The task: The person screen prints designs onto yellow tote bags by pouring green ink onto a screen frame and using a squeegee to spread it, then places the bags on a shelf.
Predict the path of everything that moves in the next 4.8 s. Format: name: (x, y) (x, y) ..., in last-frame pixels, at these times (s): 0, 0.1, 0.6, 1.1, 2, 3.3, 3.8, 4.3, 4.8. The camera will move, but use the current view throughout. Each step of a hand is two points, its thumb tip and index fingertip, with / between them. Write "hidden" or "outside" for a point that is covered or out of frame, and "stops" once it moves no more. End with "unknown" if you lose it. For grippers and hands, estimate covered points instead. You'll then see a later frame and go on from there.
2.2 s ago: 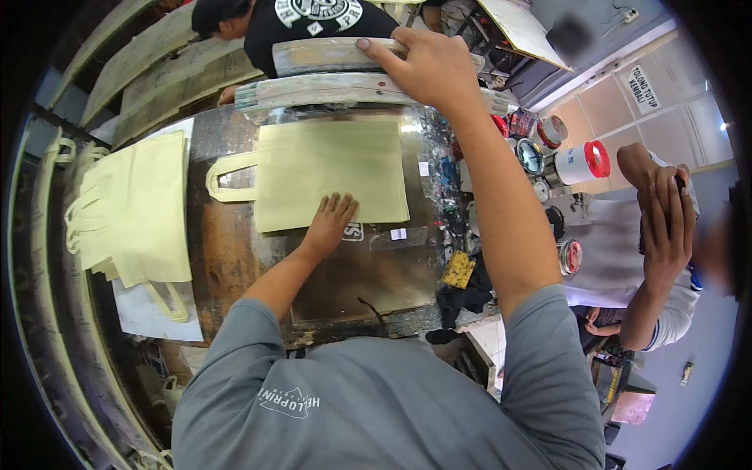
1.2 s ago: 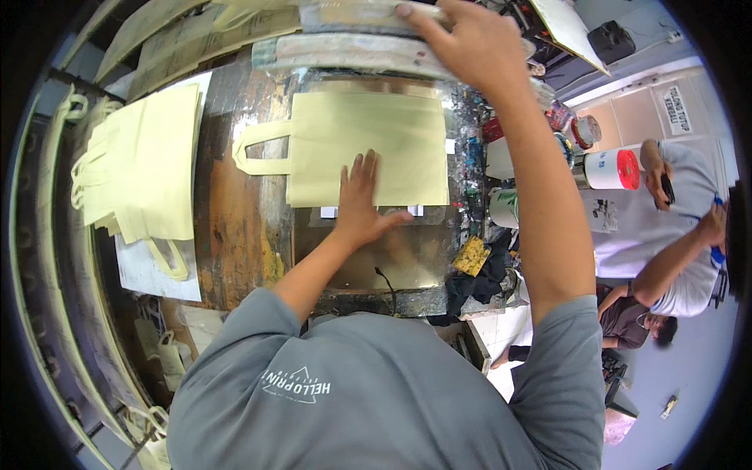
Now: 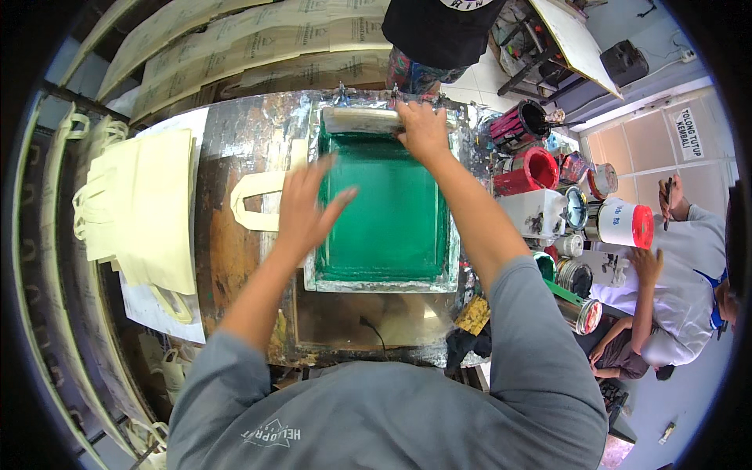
wooden squeegee: (383, 120) (380, 123) (385, 213) (382, 261) (408, 97) (422, 90) (396, 216) (388, 230) (386, 122)
screen frame with green ink: (382, 197) (382, 197) (382, 197) (385, 198) (399, 147) (414, 145) (384, 208) (381, 198) (382, 198)
yellow tote bag: (294, 164) (294, 164) (294, 164) (294, 164) (364, 208) (119, 59) stops
yellow tote bag: hidden hidden hidden hidden hidden (368, 203) (295, 200) stops
left hand: (354, 197)/(332, 175) (373, 142)/(348, 109) (370, 222)/(343, 212) (331, 283)/(302, 255) (301, 249)/(284, 245) (411, 301)/(407, 254) (255, 279)/(314, 265) (283, 278)/(325, 273) (328, 228)/(318, 236)
right hand: (400, 136)/(400, 112) (397, 139)/(395, 115) (400, 223)/(397, 205) (395, 273)/(397, 256) (402, 103)/(463, 109) (406, 74)/(466, 94) (414, 236)/(420, 204) (401, 241)/(399, 224) (404, 139)/(401, 112)

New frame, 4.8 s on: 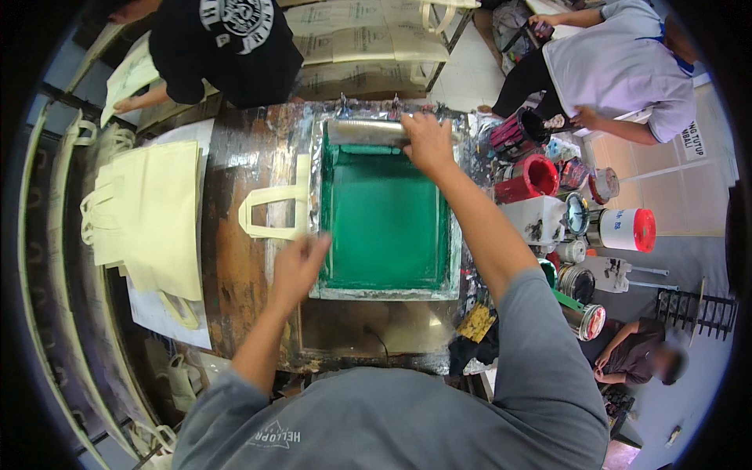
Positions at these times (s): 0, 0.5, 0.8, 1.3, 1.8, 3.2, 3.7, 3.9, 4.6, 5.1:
wooden squeegee: (388, 133) (389, 187) (385, 269) (387, 267) (405, 158) (414, 122) (397, 132) (411, 113) (402, 101) (398, 111)
screen frame with green ink: (384, 208) (384, 208) (384, 208) (381, 208) (395, 187) (398, 156) (378, 169) (404, 159) (397, 144) (386, 149)
yellow tote bag: (301, 209) (301, 209) (301, 209) (301, 209) (370, 227) (73, 126) (73, 126) (73, 126) (73, 126) hidden
yellow tote bag: hidden hidden hidden hidden hidden (172, 226) (230, 208) (353, 208) (373, 211) (372, 213)
left hand: (330, 238)/(321, 245) (369, 194)/(341, 186) (368, 275)/(342, 266) (334, 294)/(309, 261) (317, 244)/(273, 227) (209, 217)/(182, 206) (260, 252)/(262, 220) (346, 264)/(366, 242) (376, 287)/(381, 254) (414, 304)/(400, 252)
right hand: (406, 150)/(402, 123) (401, 198)/(399, 179) (405, 269)/(399, 257) (392, 286)/(398, 264) (399, 169)/(452, 160) (432, 123)/(472, 116) (405, 125)/(456, 127) (397, 111)/(449, 106) (394, 74)/(451, 95) (408, 119)/(453, 102)

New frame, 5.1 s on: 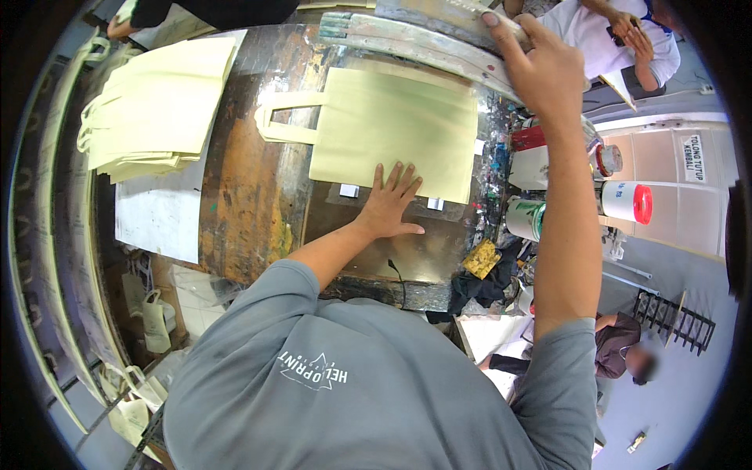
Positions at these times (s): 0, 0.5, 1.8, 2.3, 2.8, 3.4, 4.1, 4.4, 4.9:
wooden squeegee: (470, 20) (422, 144) (418, 75) (406, 186) (401, 189) (425, 160) (480, 20) stops
screen frame with green ink: (447, 53) (414, 125) (412, 130) (412, 130) (416, 130) (433, 116) (466, 55) stops
yellow tote bag: (395, 135) (321, 119) (321, 119) (321, 119) (321, 119) (321, 119) (397, 134) (398, 133) (228, 94)
left hand: (425, 229)/(419, 174) (290, 165)/(332, 172) (398, 76)/(375, 66) (387, 186)/(362, 173) (341, 206)/(320, 159) (357, 164)/(312, 120) (322, 163)/(309, 162) (330, 122)/(324, 119) (167, 94)/(146, 96)
right hand: (484, 22)/(511, 29) (433, 167)/(447, 140) (423, 89)/(422, 68) (418, 188)/(415, 175) (403, 202)/(409, 183) (423, 166)/(453, 154) (470, 8)/(505, 36) (471, 7)/(505, 35) (471, 6)/(504, 29)

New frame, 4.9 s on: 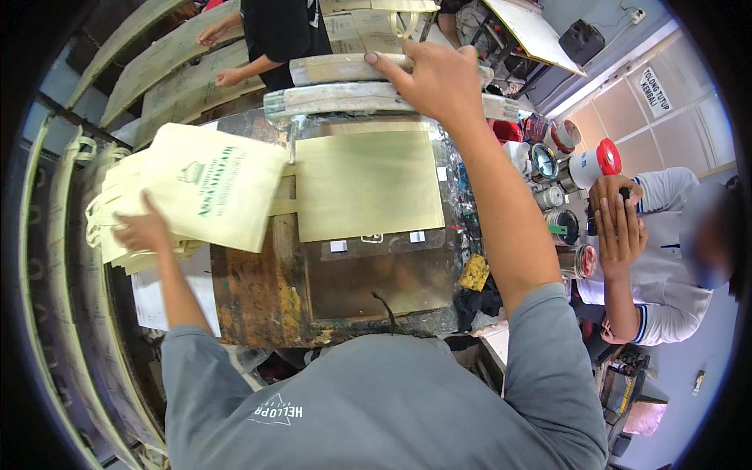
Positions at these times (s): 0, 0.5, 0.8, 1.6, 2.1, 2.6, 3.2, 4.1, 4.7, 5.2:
wooden squeegee: (390, 69) (380, 61) (387, 161) (369, 133) (377, 142) (385, 223) (387, 217) (390, 72) (377, 87) (384, 83)
screen frame with green ink: (390, 100) (380, 90) (378, 156) (376, 177) (376, 177) (376, 177) (385, 172) (390, 103) (377, 113) (379, 110)
yellow tote bag: (214, 186) (154, 70) (154, 70) (154, 70) hidden hidden hidden hidden hidden hidden
yellow tote bag: (369, 184) (367, 189) (299, 194) (299, 194) (299, 194) (299, 194) (299, 194) (363, 179) (186, 172) (188, 174)
left hand: (162, 192)/(144, 196) (413, 266)/(397, 221) (249, 221)/(309, 213) (319, 240)/(330, 269) (359, 147)/(336, 145) (371, 240)/(347, 227) (326, 235)/(302, 218) (311, 198)/(293, 180) (129, 203)/(120, 193) (195, 245)/(183, 224)
right hand: (372, 64)/(411, 68) (364, 47)/(409, 61) (400, 173)/(405, 143) (381, 141)/(378, 124) (383, 154)/(380, 136) (397, 231)/(392, 214) (384, 228)/(406, 209) (376, 69)/(417, 76) (389, 77)/(425, 78) (398, 72)/(434, 80)

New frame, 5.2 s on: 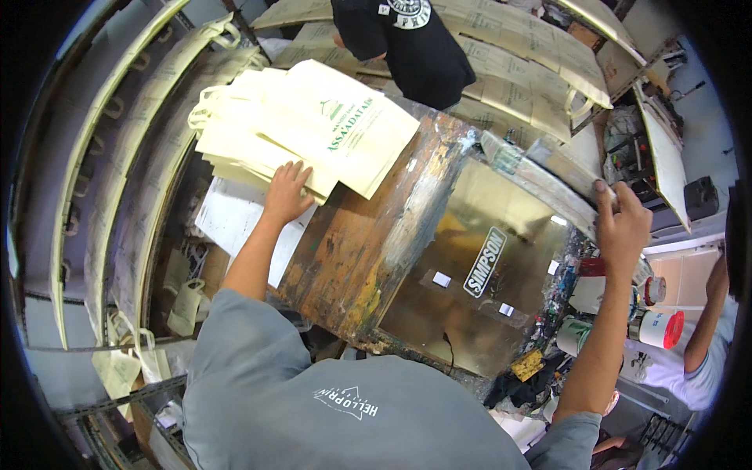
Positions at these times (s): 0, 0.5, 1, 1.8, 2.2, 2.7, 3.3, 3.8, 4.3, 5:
wooden squeegee: (582, 181) (584, 187) (579, 193) (593, 177) (596, 172) (576, 202) (575, 194) (585, 181) (587, 186) (559, 221)
screen frame with green ink: (555, 193) (560, 201) (557, 206) (571, 199) (575, 189) (554, 221) (554, 208) (572, 206) (575, 210) (540, 249)
yellow tote bag: hidden hidden (286, 118) (488, 227) (494, 239) (508, 261) stops
yellow tote bag: hidden hidden hidden (384, 183) (388, 182) (388, 182) (386, 181) (360, 172) (297, 154) (317, 173)
left hand: (307, 191)/(307, 165) (302, 170)/(303, 164) (300, 168)/(305, 161) (499, 290)/(513, 277) (509, 329)/(520, 288) (468, 222)/(482, 188) (349, 217)/(321, 219) (301, 173)/(291, 156) (306, 132)/(292, 111) (413, 187)/(468, 198)
right hand: (599, 184)/(616, 205) (590, 185)/(606, 207) (585, 195)/(600, 215) (589, 169)/(604, 187) (601, 156)/(611, 181) (571, 200)/(594, 206) (573, 193)/(593, 204) (576, 171)/(592, 186) (580, 176)/(597, 190) (550, 224)/(576, 213)

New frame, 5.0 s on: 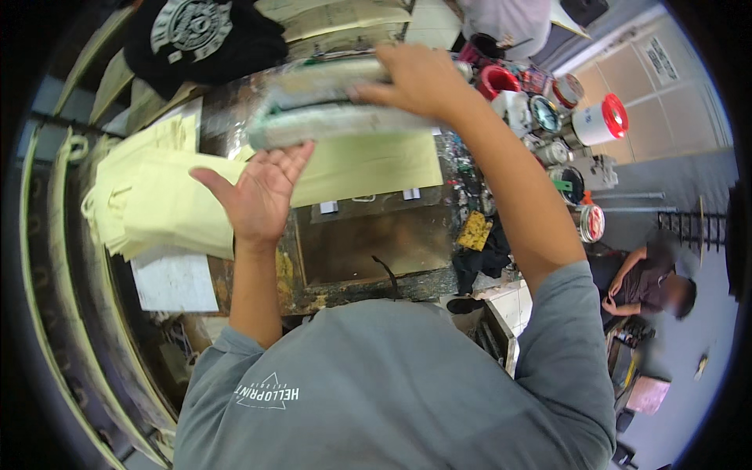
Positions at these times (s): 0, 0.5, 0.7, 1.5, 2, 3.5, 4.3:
wooden squeegee: (370, 80) (378, 178) (368, 140) (360, 81) (374, 175) (351, 33) (367, 17)
screen frame with green ink: (364, 117) (363, 130) (363, 131) (364, 132) (364, 132) (356, 69) (372, 56)
yellow tote bag: (364, 168) (364, 168) (364, 168) (364, 168) (364, 168) (348, 138) (177, 176)
left hand: (204, 158)/(276, 127) (280, 210)/(324, 208) (281, 214)/(323, 213) (352, 89)/(329, 83) (369, 184)/(342, 176) (301, 181)/(296, 176) (377, 222)/(357, 174)
right hand: (357, 89)/(386, 61) (393, 190)/(385, 167) (384, 148)/(376, 132) (373, 93)/(367, 75) (392, 186)/(382, 167) (353, 33)/(393, 27) (346, 17)/(388, 7)

